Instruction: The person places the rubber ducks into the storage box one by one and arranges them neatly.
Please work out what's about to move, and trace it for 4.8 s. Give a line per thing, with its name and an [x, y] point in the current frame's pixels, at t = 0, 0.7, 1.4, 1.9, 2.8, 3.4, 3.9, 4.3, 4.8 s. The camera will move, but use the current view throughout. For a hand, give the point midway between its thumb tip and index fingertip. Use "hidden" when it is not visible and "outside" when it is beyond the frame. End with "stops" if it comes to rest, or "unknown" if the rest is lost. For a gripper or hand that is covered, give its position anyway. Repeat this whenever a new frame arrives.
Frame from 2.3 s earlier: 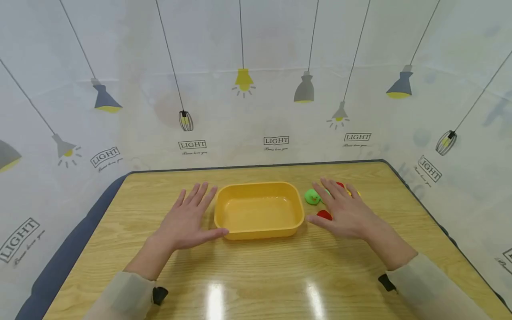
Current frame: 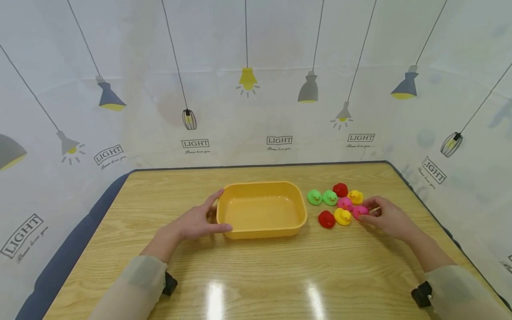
pink rubber duck: [360, 212] [357, 204] [308, 198] [278, 197] [240, 207] [237, 207] stops
right hand: [355, 210] [351, 202] [306, 197] [276, 195] [240, 204] [237, 204] [236, 205] [236, 204] [240, 201]

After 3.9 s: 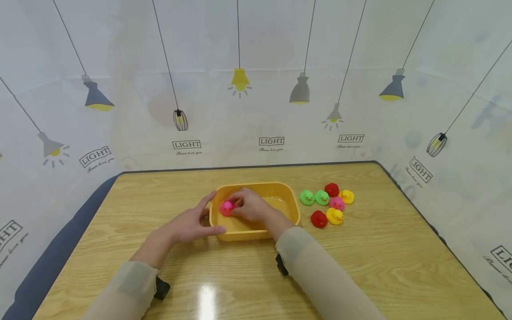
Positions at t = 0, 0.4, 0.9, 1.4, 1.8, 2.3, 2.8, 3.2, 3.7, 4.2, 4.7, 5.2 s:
yellow rubber duck: [347, 197] [347, 197] [347, 197] [347, 197] [347, 197] [347, 197] [348, 197] [349, 197] [350, 196] [346, 191] [313, 192] [274, 197]
right hand: [229, 206] [229, 206] [232, 202] [255, 199] [288, 198] [336, 198] [343, 191] [344, 191] [347, 193] [343, 189] [313, 192] [277, 197]

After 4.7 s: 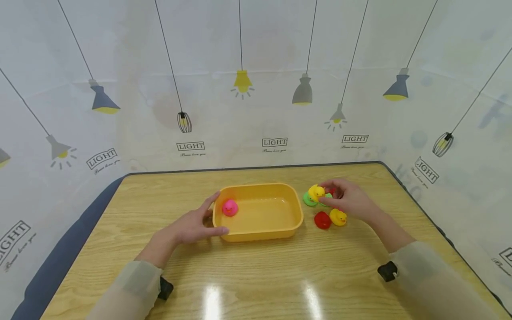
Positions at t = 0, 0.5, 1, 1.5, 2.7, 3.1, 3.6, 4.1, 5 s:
yellow rubber duck: [316, 193] [277, 198] [259, 202] [249, 207] stops
right hand: [316, 192] [280, 198] [260, 201] [252, 205] [250, 204] [250, 204] [251, 200] [267, 192] [320, 208]

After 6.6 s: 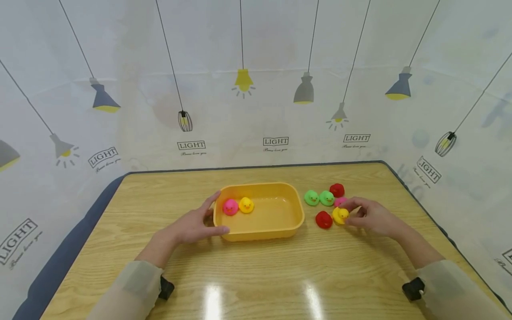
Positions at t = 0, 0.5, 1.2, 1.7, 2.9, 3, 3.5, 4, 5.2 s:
yellow rubber duck: [341, 216] [334, 208] [306, 202] [286, 200] [263, 202] stops
right hand: [337, 213] [332, 205] [306, 200] [286, 197] [263, 198] [263, 199] [264, 202] [265, 201] [265, 197]

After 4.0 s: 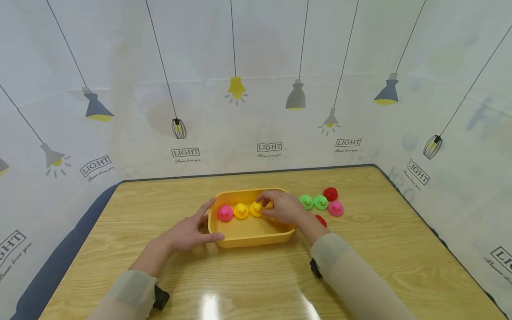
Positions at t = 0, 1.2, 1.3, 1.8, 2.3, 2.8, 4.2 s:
right hand: [259, 206] [260, 202] [260, 199] [278, 197] [314, 205] [340, 206] [334, 208]

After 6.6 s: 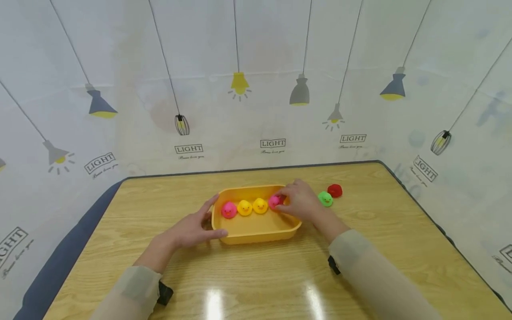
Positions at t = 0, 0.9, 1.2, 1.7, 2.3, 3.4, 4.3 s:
right hand: [274, 202] [274, 203] [275, 203] [275, 203] [274, 202] [321, 210] [326, 218]

